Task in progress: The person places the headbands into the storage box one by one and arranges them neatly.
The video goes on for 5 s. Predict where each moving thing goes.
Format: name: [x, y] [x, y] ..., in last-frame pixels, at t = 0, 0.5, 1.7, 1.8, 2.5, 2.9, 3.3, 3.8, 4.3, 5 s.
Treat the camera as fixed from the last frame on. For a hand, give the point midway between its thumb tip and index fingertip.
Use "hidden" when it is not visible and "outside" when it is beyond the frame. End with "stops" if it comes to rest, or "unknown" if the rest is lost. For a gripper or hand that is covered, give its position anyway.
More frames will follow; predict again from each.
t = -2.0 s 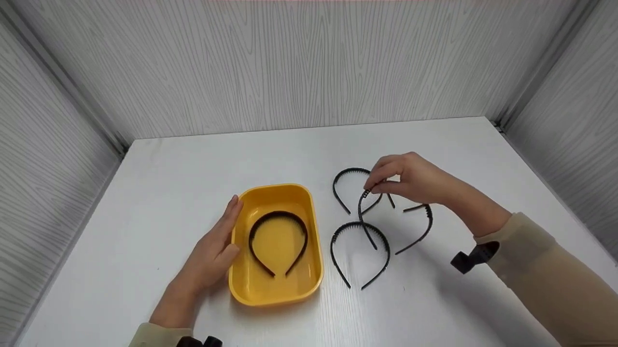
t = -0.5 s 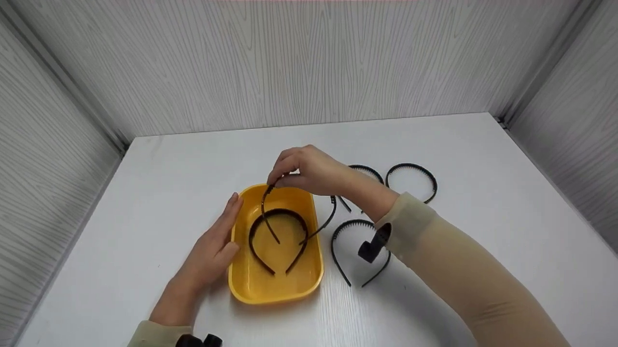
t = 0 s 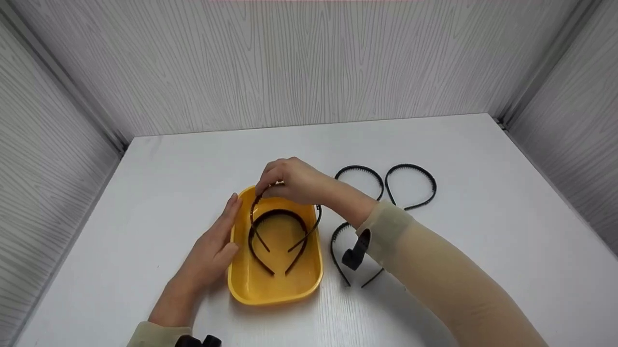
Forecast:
black toothed headband: [263, 192] [252, 203] [255, 217] [255, 217] [254, 224] stops
right hand: [256, 190] [246, 199] [245, 213] [245, 214] [247, 220] stops

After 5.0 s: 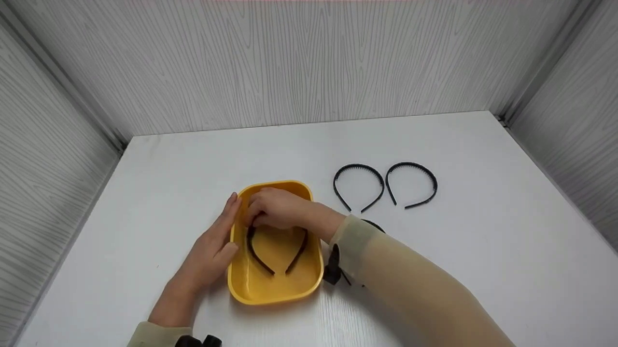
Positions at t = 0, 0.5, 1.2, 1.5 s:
black toothed headband: [254, 224] [255, 223] [261, 213] [274, 209]
right hand: [245, 221] [246, 219] [248, 214] [261, 197]

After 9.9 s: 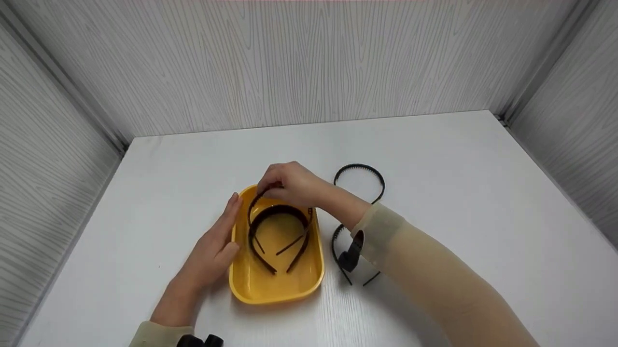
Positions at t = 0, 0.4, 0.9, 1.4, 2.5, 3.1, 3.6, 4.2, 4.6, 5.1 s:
black toothed headband: [268, 188] [261, 198] [260, 205] [260, 207] [258, 214] [257, 217] [257, 218] [259, 214] [260, 213] [275, 205]
right hand: [256, 189] [251, 196] [250, 203] [250, 205] [249, 210] [249, 211] [249, 213] [249, 213] [248, 212] [257, 192]

